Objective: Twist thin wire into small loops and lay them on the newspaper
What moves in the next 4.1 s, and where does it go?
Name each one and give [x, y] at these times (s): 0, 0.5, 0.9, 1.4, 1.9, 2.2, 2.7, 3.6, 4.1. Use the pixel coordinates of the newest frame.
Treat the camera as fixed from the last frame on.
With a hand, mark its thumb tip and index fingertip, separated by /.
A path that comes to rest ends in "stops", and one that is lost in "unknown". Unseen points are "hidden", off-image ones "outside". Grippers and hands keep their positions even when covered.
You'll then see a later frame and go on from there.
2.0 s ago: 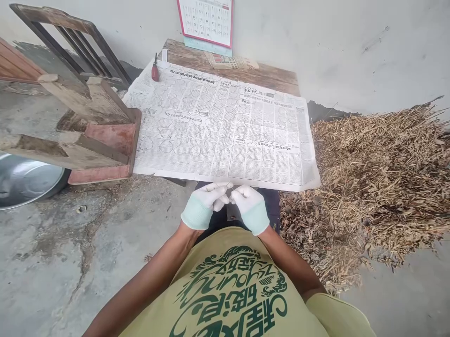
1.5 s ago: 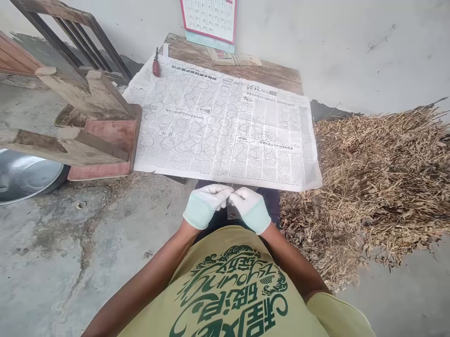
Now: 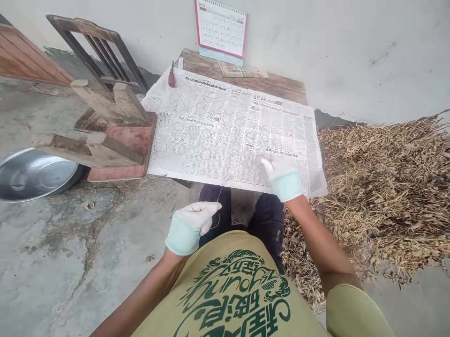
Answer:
thin metal wire: [217, 205] [220, 195] [224, 207] [226, 204] [225, 197] [225, 196] [230, 198] [234, 203] [233, 206]
left hand: [219, 204]/[220, 211] [218, 190]/[222, 193] [219, 195]/[220, 214] [220, 198]/[218, 220] [218, 194]/[221, 189] [221, 192]/[222, 187] [229, 198]/[228, 192] [231, 202]/[232, 203] [232, 203]/[232, 207]
right hand: [258, 159]/[262, 173] [227, 200]/[222, 208] [235, 197]/[239, 211] [231, 202]/[237, 209] [230, 192]/[226, 199] [233, 193]/[229, 200] [233, 190]/[234, 201] [228, 186]/[224, 187] [237, 172]/[232, 174]

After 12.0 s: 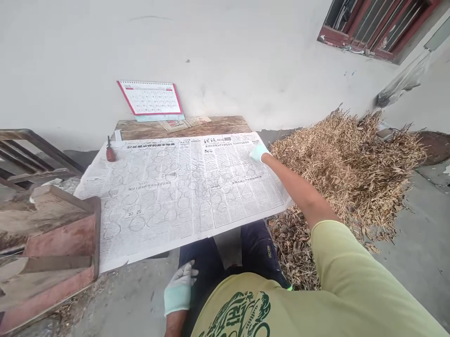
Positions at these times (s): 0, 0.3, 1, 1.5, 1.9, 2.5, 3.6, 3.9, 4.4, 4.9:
thin metal wire: hidden hidden [199, 221] [207, 230] [205, 231] [207, 237] [197, 260] [199, 270] [202, 271] [193, 272]
left hand: [194, 260]/[195, 262] [202, 261]/[205, 264] [191, 226]/[196, 227] [202, 234]/[202, 232] [201, 235]/[203, 230] [204, 237]/[206, 242] [197, 254]/[195, 264] [200, 261]/[197, 272] [201, 270]/[199, 283] [192, 270]/[189, 283]

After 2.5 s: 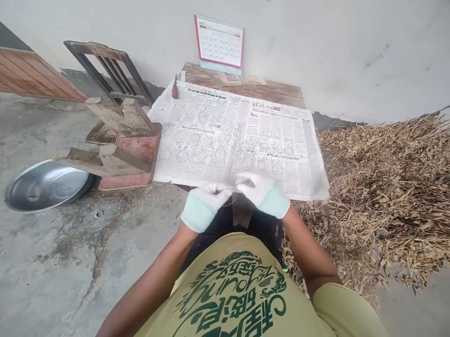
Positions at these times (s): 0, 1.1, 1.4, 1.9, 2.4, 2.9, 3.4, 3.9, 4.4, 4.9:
thin metal wire: [233, 192] [220, 205] [220, 213] [221, 216] [214, 213] [217, 219] [219, 219] [211, 207] [212, 209] [212, 204]
left hand: [230, 190]/[230, 195] [221, 201]/[217, 208] [222, 208]/[217, 214] [221, 214]/[215, 223] [214, 211]/[208, 219] [218, 212]/[213, 222] [220, 210]/[215, 220] [208, 203]/[206, 213] [211, 203]/[209, 213] [198, 194]/[211, 207]
right hand: [237, 185]/[232, 181] [238, 164]/[235, 166] [220, 207]/[236, 202] [229, 193]/[248, 192] [224, 203]/[231, 186] [216, 205]/[234, 198] [218, 200]/[229, 202] [240, 187]/[231, 190] [219, 194]/[223, 196] [235, 180]/[229, 185]

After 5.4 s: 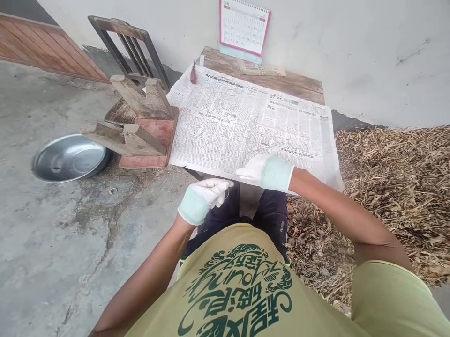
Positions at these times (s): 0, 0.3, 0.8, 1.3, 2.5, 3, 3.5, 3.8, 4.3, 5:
thin metal wire: [228, 190] [230, 195] [231, 199] [229, 193] [231, 194] [233, 193] [229, 188] [229, 186] [230, 185] [236, 190]
left hand: [230, 182]/[233, 186] [232, 185]/[237, 192] [231, 189]/[238, 196] [226, 185]/[234, 190] [227, 180]/[234, 195] [235, 185]/[235, 185] [227, 175]/[229, 180] [229, 174]/[230, 178] [224, 177]/[226, 182] [232, 184]/[235, 192]
right hand: [243, 175]/[247, 177] [233, 181]/[248, 181] [234, 186]/[249, 186] [242, 180]/[249, 170] [244, 174]/[246, 180] [259, 176]/[261, 181] [256, 159]/[255, 163] [230, 184]/[230, 191] [238, 181]/[231, 180] [242, 176]/[233, 171]

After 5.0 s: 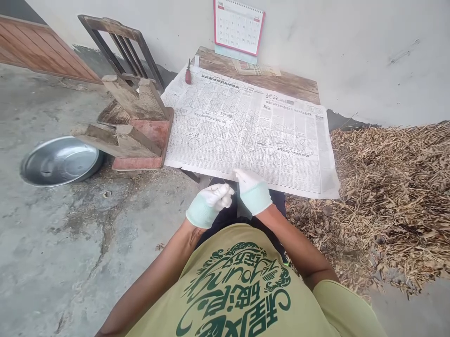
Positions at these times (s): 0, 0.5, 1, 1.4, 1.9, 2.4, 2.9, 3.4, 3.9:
thin metal wire: [233, 190] [229, 190] [227, 189] [227, 192] [224, 193] [229, 203] [225, 194] [227, 190] [231, 187]
left hand: [229, 184]/[232, 192] [222, 179]/[222, 193] [221, 181]/[226, 185] [225, 185]/[225, 182] [224, 184]/[224, 189] [231, 196]/[226, 206] [224, 182]/[224, 190] [224, 179]/[223, 192] [228, 181]/[227, 186]
right hand: [239, 176]/[230, 171] [235, 181]/[228, 179] [234, 181]/[228, 179] [234, 184]/[229, 181] [227, 185]/[222, 186] [233, 176]/[228, 183] [229, 183]/[227, 189] [234, 186]/[231, 197] [238, 183]/[235, 193]

